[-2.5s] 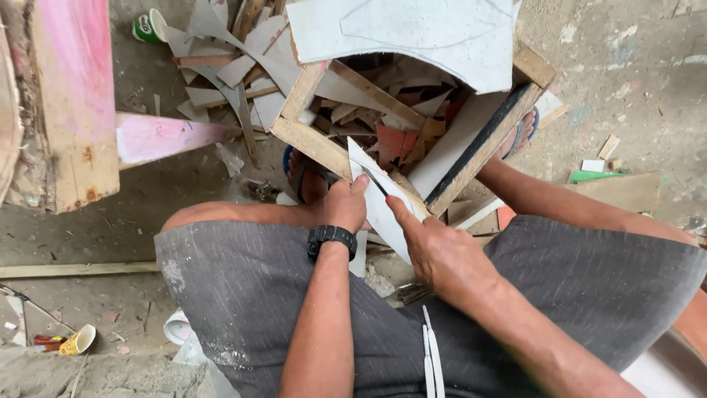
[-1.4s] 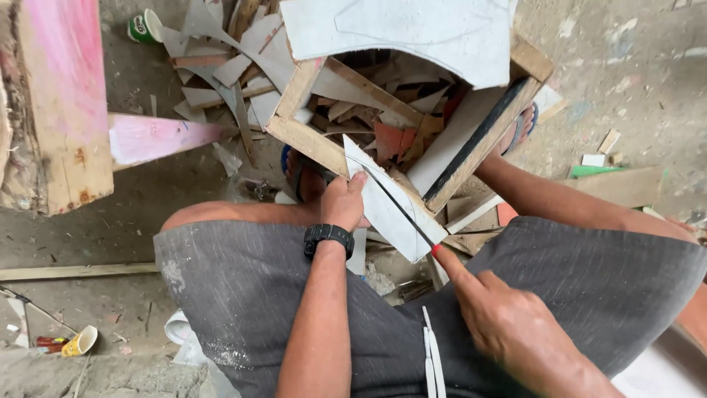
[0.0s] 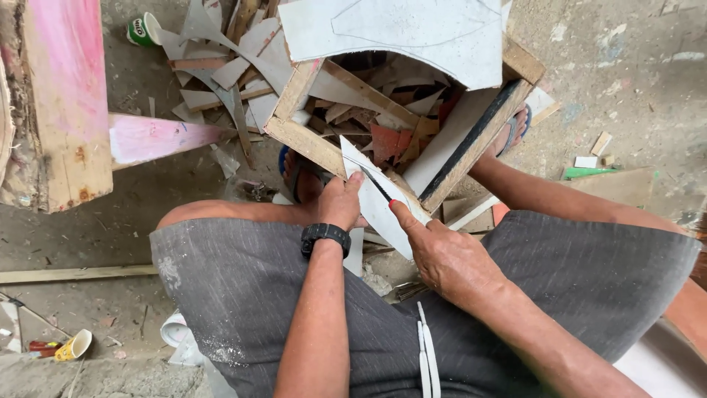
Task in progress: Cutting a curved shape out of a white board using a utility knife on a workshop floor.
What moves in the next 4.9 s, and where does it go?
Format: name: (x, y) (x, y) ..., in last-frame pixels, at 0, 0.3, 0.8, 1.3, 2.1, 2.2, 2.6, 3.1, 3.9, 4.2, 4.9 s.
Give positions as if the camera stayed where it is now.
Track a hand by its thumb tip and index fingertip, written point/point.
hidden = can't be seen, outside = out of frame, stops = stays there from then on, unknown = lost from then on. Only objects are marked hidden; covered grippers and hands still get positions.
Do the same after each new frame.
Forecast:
red-handled knife: (389, 200) (390, 197) (386, 197) (385, 196) (431, 240) (423, 230) (389, 203) (400, 202) (399, 204) (386, 192) (387, 194)
right hand: (418, 236)/(397, 199) (421, 235)/(400, 199) (416, 235)/(394, 199) (411, 239)/(394, 204) (466, 301)/(444, 247) (455, 280)/(433, 236) (427, 256)/(396, 206) (434, 243)/(409, 205) (431, 243)/(407, 207) (419, 233)/(392, 193) (407, 233)/(394, 197)

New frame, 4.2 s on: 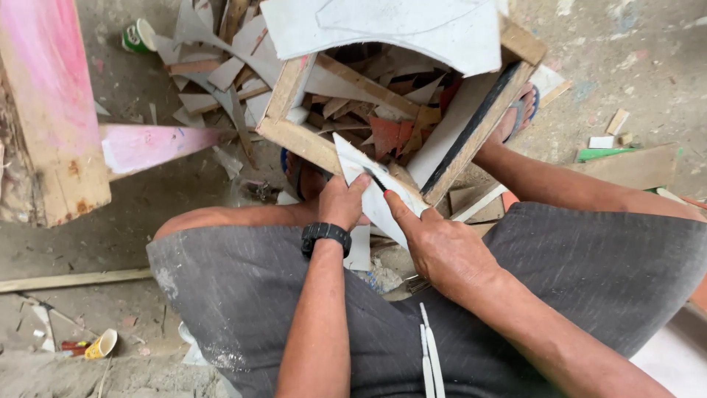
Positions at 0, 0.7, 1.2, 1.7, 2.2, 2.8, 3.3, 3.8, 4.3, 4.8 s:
red-handled knife: (383, 188) (386, 191) (383, 190) (380, 189) (376, 186) (369, 179) (367, 177) (366, 182) (417, 231) (377, 188)
left hand: (367, 174)/(358, 185) (359, 170)/(352, 189) (329, 147)/(312, 159) (330, 144)/(305, 156) (331, 142)/(304, 156) (330, 144)/(310, 156) (327, 151)/(300, 155) (321, 154)/(301, 154) stops
right hand: (419, 229)/(391, 189) (408, 229)/(393, 193) (402, 224)/(389, 191) (401, 226)/(385, 188) (398, 227)/(382, 192) (390, 215)/(373, 179) (389, 210)/(373, 174) (385, 215)/(374, 182) (445, 283)/(431, 232) (397, 223)/(383, 190)

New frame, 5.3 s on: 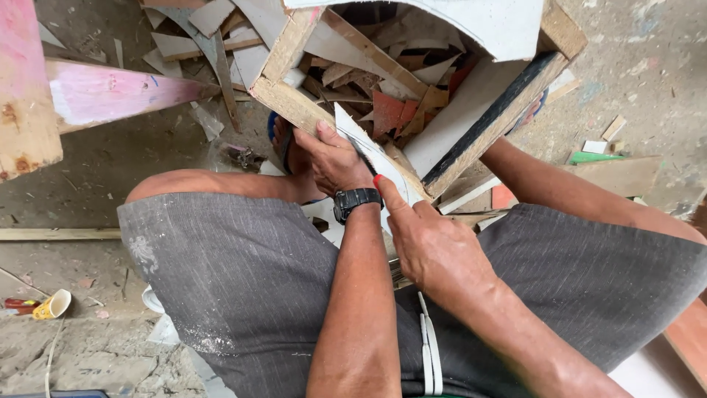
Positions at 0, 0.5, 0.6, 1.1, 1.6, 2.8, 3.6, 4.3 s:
red-handled knife: (376, 176) (402, 197) (401, 197) (381, 167) (382, 169) (372, 163) (376, 164) (368, 159)
left hand: (324, 124)/(294, 127) (319, 128)/(300, 128) (319, 130)/(301, 130) (325, 126)/(298, 126) (323, 125)/(295, 126) (340, 120)/(307, 136) (327, 128)/(306, 134) (330, 128)/(309, 132)
right hand: (393, 218)/(380, 176) (421, 247)/(412, 199) (419, 247)/(408, 199) (397, 207)/(383, 173) (402, 211)/(390, 169) (388, 205)/(377, 167) (396, 200)/(381, 162) (381, 193)/(376, 159)

